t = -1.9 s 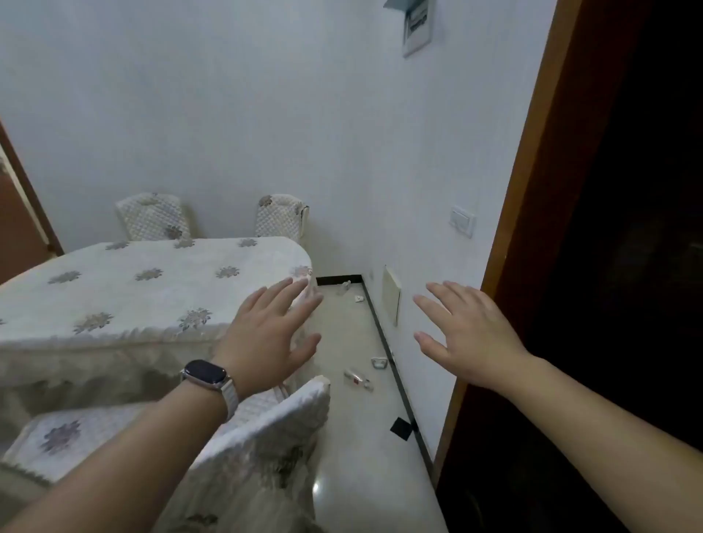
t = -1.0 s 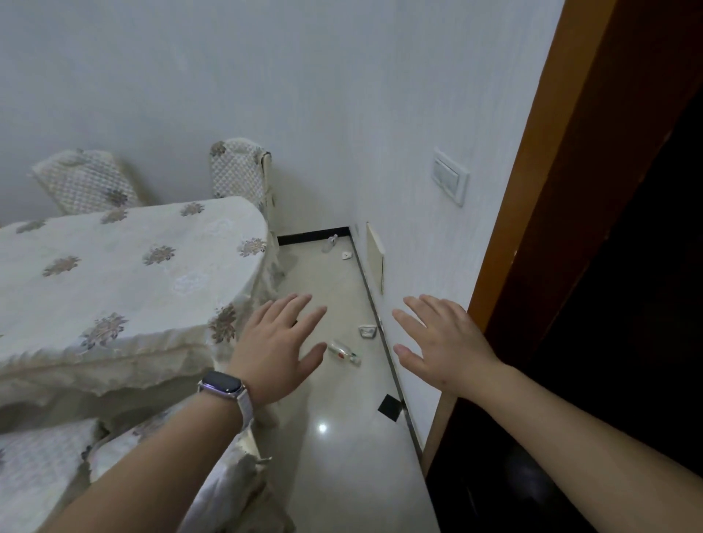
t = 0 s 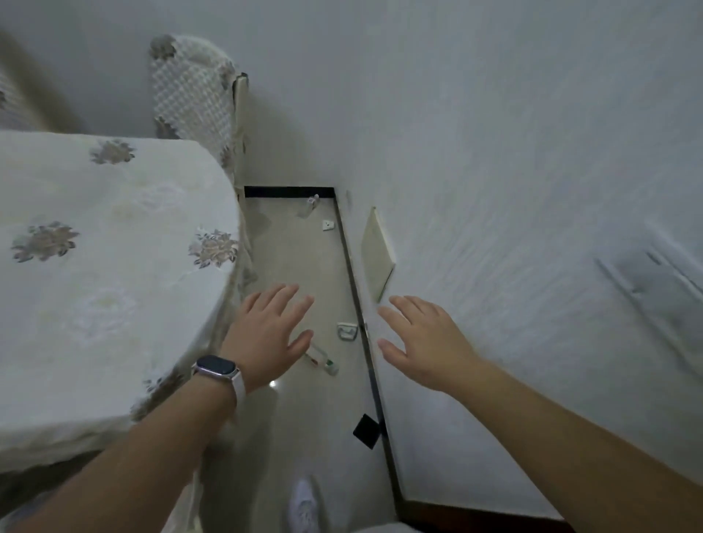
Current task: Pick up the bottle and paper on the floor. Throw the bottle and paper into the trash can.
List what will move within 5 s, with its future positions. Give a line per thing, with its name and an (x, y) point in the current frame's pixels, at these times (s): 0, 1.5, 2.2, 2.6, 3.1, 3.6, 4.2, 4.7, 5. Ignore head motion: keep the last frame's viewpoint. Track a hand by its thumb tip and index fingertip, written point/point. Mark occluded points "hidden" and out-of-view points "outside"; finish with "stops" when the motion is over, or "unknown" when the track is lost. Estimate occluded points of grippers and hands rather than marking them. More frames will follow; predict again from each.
clear plastic bottle with red label: (321, 358) (321, 358) (319, 357) (314, 341) (310, 304) (316, 233) (280, 201) (204, 203) (161, 253)
flattened patterned paper cup: (347, 331) (347, 331) (344, 328) (340, 320) (342, 292) (345, 236) (329, 210) (262, 210) (222, 224)
left hand: (308, 333)/(303, 304) (323, 333)/(321, 325) (313, 363)/(320, 349) (312, 347)/(310, 336) (317, 308)/(306, 307) (326, 237)/(314, 236) (289, 211)/(268, 203) (219, 215)/(201, 207) (177, 256)/(146, 259)
right hand: (385, 340)/(388, 319) (345, 320)/(349, 314) (342, 338)/(345, 328) (342, 326)/(345, 323) (341, 298)/(341, 294) (343, 241)/(346, 236) (332, 213)/(334, 208) (268, 210)/(267, 205) (223, 226)/(219, 219)

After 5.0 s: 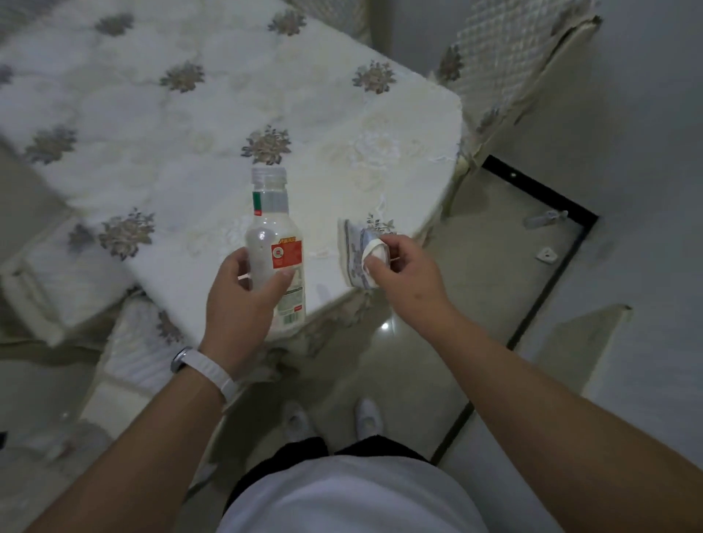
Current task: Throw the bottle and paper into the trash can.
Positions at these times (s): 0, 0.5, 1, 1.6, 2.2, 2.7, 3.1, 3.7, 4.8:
clear plastic bottle with red label: (276, 253) (63, 405) outside outside outside outside outside outside outside
flattened patterned paper cup: (365, 255) (193, 327) outside outside outside outside outside outside outside
left hand: (287, 267)/(263, 248) (77, 417)/(45, 407) outside outside outside outside outside outside outside
right hand: (366, 257)/(370, 243) (195, 326)/(195, 313) outside outside outside outside outside outside outside

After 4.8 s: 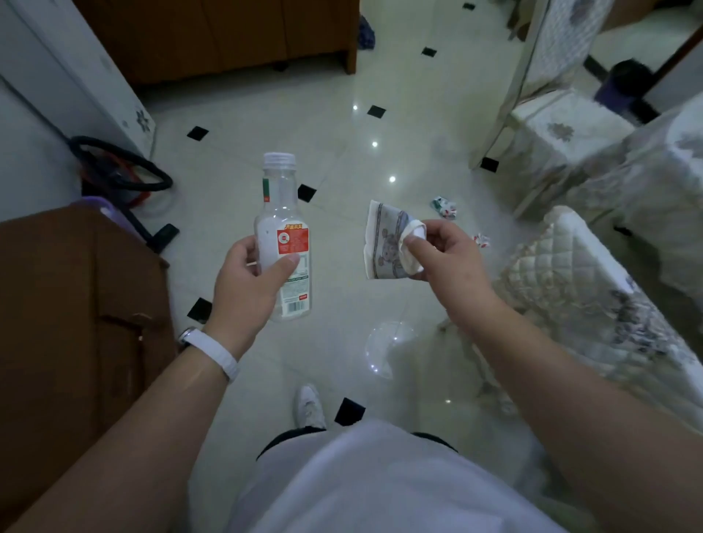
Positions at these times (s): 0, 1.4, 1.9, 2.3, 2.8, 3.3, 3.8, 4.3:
clear plastic bottle with red label: (283, 240) (349, 3) outside outside outside outside outside outside
flattened patterned paper cup: (392, 242) (416, 29) outside outside outside outside outside outside
left hand: (293, 254)/(271, 239) (350, 11)/(341, 5) outside outside outside outside outside outside
right hand: (409, 237)/(409, 232) (428, 25)/(428, 25) outside outside outside outside outside outside

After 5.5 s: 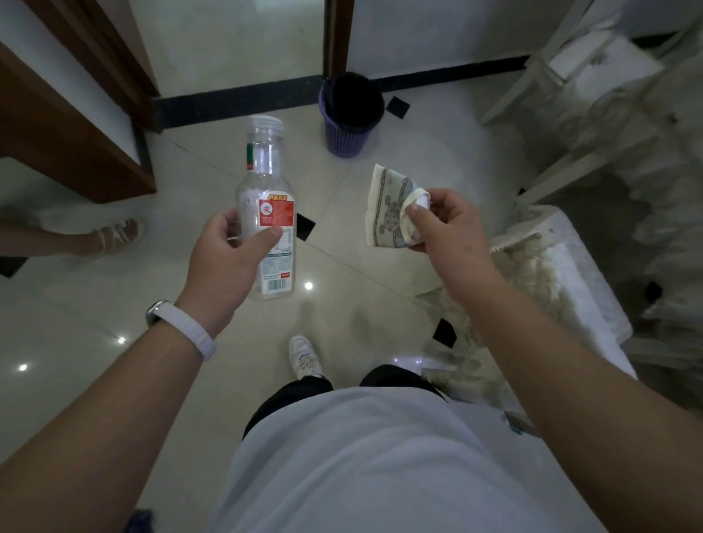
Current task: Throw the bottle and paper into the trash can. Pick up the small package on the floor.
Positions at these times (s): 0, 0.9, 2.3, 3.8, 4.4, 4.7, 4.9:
clear plastic bottle with red label: (268, 212) outside (350, 67) hidden hidden hidden hidden
flattened patterned paper cup: (395, 209) (422, 10) (373, 66) hidden hidden hidden hidden
left hand: (276, 226)/(257, 212) (329, 2)/outside (355, 70)/(344, 69) outside outside (535, 52)/(569, 53) (543, 166)/(587, 171)
right hand: (413, 204)/(413, 201) (436, 4)/(435, 5) (376, 65)/(377, 66) outside outside (544, 98)/(583, 118) (551, 226)/(593, 254)

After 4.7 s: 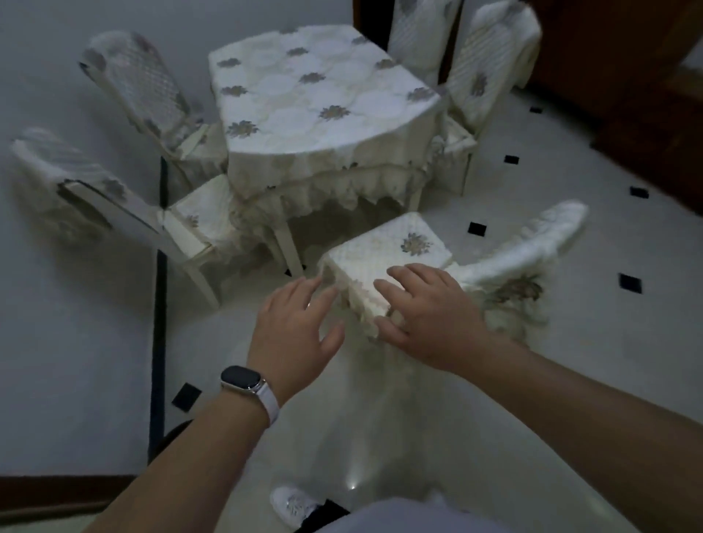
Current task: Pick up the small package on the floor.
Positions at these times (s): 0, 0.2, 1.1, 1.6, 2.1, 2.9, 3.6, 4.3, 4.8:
left hand: (338, 324)/(329, 295) (444, 321)/(435, 289) (601, 207)/(594, 195) (647, 172)/(638, 164) outside (624, 63)/(610, 59) (546, 82)/(526, 85) (514, 153)/(499, 159) (479, 235)/(470, 244)
right hand: (383, 318)/(387, 288) (499, 319)/(503, 290) (676, 216)/(682, 206) outside outside (661, 46)/(650, 44) (563, 62)/(545, 66) (508, 137)/(493, 139) (469, 218)/(456, 217)

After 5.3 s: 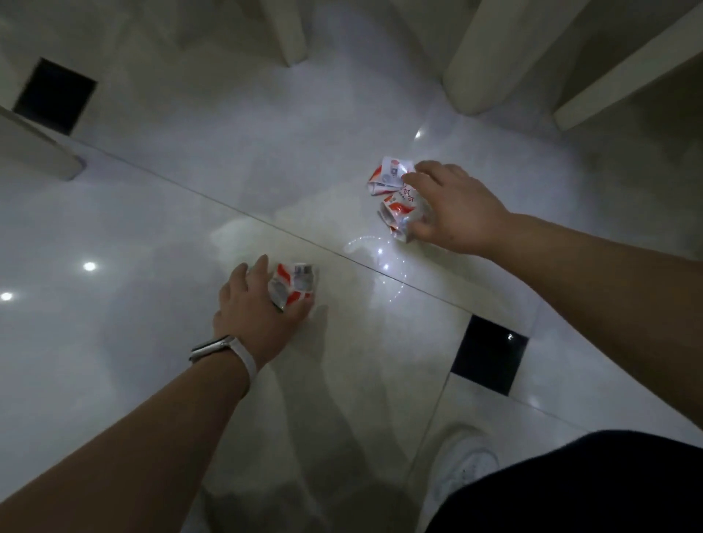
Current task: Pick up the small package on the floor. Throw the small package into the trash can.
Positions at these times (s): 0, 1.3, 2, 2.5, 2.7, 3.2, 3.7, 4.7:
small green, white and red package: (291, 286) (289, 292) (315, 220) hidden hidden hidden hidden hidden
crumpled red and white wrapper: (395, 197) (395, 212) (422, 177) hidden hidden hidden hidden hidden
left hand: (306, 297)/(262, 258) (289, 274)/(291, 272) (316, 190)/(320, 194) unknown
right hand: (409, 227)/(410, 176) (385, 218)/(401, 209) (419, 178)/(430, 186) unknown

